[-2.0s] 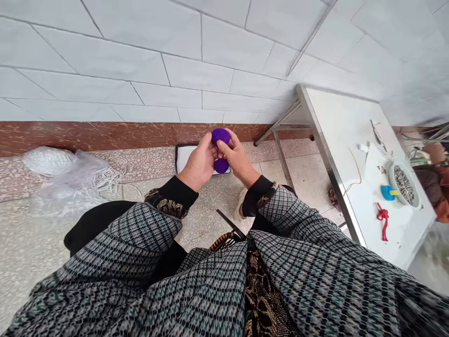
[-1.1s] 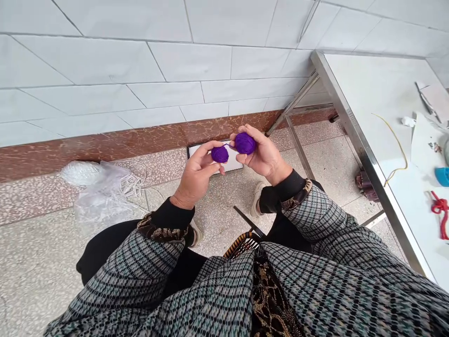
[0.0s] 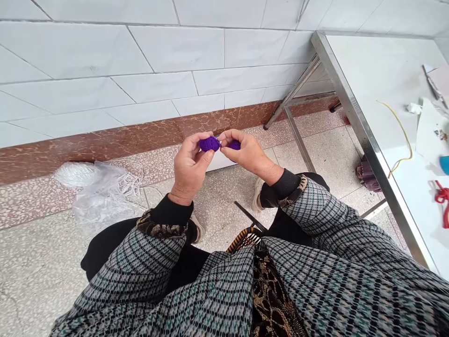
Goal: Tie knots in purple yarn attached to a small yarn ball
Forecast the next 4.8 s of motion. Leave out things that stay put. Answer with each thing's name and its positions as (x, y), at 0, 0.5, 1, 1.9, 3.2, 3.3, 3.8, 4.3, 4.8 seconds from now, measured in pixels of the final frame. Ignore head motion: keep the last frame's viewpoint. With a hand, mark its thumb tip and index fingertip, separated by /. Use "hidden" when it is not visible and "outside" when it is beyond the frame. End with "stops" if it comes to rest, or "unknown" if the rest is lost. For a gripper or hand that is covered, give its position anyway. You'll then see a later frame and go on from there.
large purple yarn ball: (234, 145) (232, 144) (234, 142) (236, 155) (233, 160) (233, 162) (231, 160) (226, 160) (222, 159)
small purple yarn ball: (209, 144) (208, 146) (210, 144) (204, 167) (206, 170) (202, 166) (202, 168) (208, 169) (205, 166)
left hand: (214, 151)/(208, 137) (217, 156)/(206, 133) (213, 150)/(210, 135) (215, 154)/(214, 156) (217, 154)/(212, 155) (210, 146)/(204, 150) (212, 143)/(210, 147) (215, 155)/(211, 153) (210, 154)/(207, 149)
right hand: (217, 149)/(219, 144) (216, 147)/(217, 146) (224, 142)/(226, 144) (219, 144)/(225, 145) (218, 150)/(224, 152) (217, 152)/(222, 154) (215, 148)/(220, 150) (216, 153)/(219, 156) (211, 155)/(213, 157)

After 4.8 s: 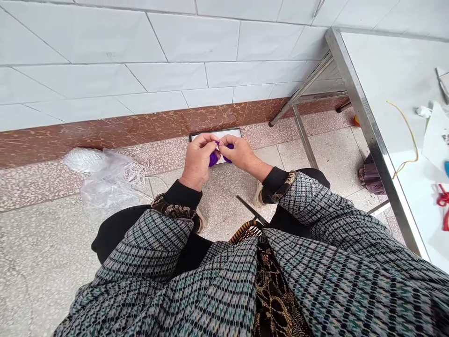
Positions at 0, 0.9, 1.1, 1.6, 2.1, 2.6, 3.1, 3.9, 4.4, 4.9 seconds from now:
large purple yarn ball: (229, 152) (229, 153) (230, 153) (229, 155) (230, 154) (233, 152) (233, 152) (240, 150) (244, 153) (244, 155)
left hand: (218, 146)/(215, 142) (223, 146)/(221, 144) (222, 146)/(220, 145) (219, 144)/(220, 144) (221, 138)/(217, 142) (219, 136)/(213, 142) (217, 144)/(216, 148) (211, 133)/(205, 137) (216, 133)/(209, 141) (220, 139)/(215, 150)
right hand: (219, 147)/(221, 150) (220, 141)/(225, 144) (220, 142)/(226, 145) (218, 143)/(224, 147) (217, 143)/(221, 146) (224, 144)/(224, 143) (217, 142)/(222, 146) (220, 129)/(233, 143) (240, 146)/(212, 124) (242, 150)/(214, 115)

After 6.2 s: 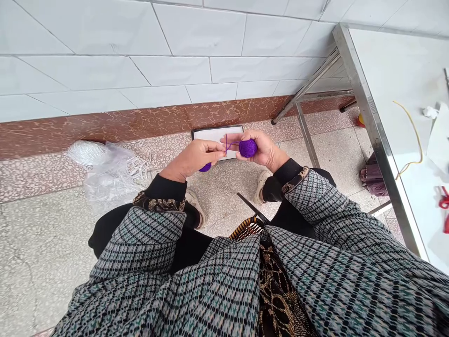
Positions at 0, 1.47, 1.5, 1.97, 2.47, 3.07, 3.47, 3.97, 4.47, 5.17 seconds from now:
large purple yarn ball: (248, 148) (322, 97) (323, 96) (325, 97) (241, 128) (230, 121) (220, 113) (238, 118) (240, 136) (259, 140)
small purple yarn ball: (206, 167) (193, 172) (194, 172) hidden hidden (237, 164) stops
left hand: (226, 154)/(224, 158) (210, 165)/(202, 170) (209, 165)/(201, 170) (202, 149)/(200, 148) (236, 138)/(247, 117) (233, 131)/(234, 110) (220, 114)/(224, 104) (226, 118)/(229, 116) (229, 140)/(226, 147) (205, 98)/(197, 109)
right hand: (238, 141)/(224, 136) (324, 73)/(325, 79) (326, 70)/(326, 77) (331, 76)/(338, 77) (232, 106)/(235, 108) (228, 115)/(230, 117) (233, 113)/(233, 114) (232, 109)/(236, 117) (239, 144)/(239, 132) (266, 141)/(244, 137)

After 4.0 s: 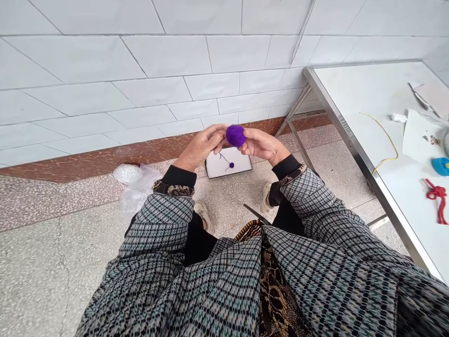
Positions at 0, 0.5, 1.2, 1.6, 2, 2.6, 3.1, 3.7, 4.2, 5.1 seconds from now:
large purple yarn ball: (236, 136) (239, 149) (251, 149) (254, 112) (237, 157) (248, 131) (244, 153) (272, 107) (240, 128) (265, 103)
left hand: (227, 136)/(230, 136) (230, 153)/(228, 158) (212, 124)/(207, 132) (230, 138)/(224, 150) (227, 148)/(223, 154) (223, 141)/(222, 148) (228, 146)/(220, 152) (223, 132)/(217, 136) (236, 139)/(235, 124) (230, 146)/(226, 151)
right hand: (231, 130)/(234, 135) (240, 156)/(238, 146) (254, 149)/(241, 149) (257, 113)/(245, 113) (237, 159)/(233, 145) (248, 135)/(238, 124) (246, 151)/(236, 137) (262, 111)/(243, 112) (236, 126)/(237, 121) (256, 101)/(253, 108)

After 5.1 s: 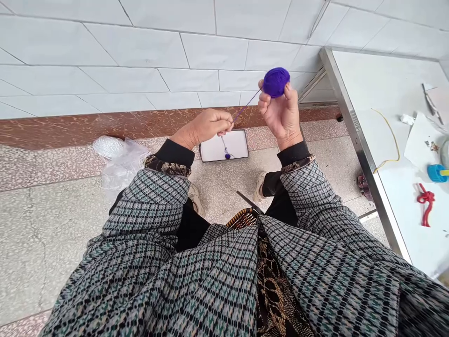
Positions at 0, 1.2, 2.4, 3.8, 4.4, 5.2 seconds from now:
large purple yarn ball: (276, 82) (291, 83) (366, 72) (281, 87) (251, 102) (251, 126)
left hand: (230, 128)/(226, 133) (234, 127)/(226, 133) (170, 105)/(166, 107) (226, 129)/(225, 137) (234, 121)/(238, 117) (223, 144)/(213, 148)
right hand: (266, 78)/(260, 87) (297, 86)/(269, 67) (363, 58)/(347, 73) (268, 76)/(267, 87) (247, 90)/(250, 101) unknown

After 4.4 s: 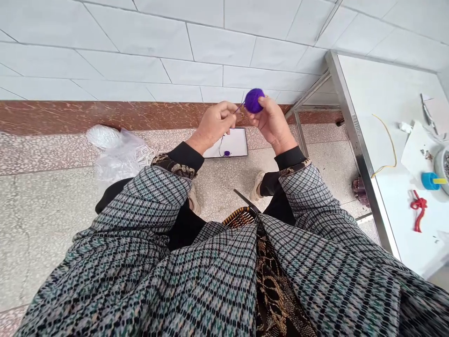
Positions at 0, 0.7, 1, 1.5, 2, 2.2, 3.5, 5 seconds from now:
large purple yarn ball: (255, 100) (254, 125) (254, 136) (285, 81) (268, 107) (248, 144) (284, 80) (252, 130)
left hand: (236, 119)/(241, 115) (225, 141)/(215, 144) (219, 113)/(209, 122) (238, 122)/(240, 122) (234, 133)/(231, 137) (227, 116)/(220, 123) (234, 136)/(227, 140) (223, 121)/(221, 126)

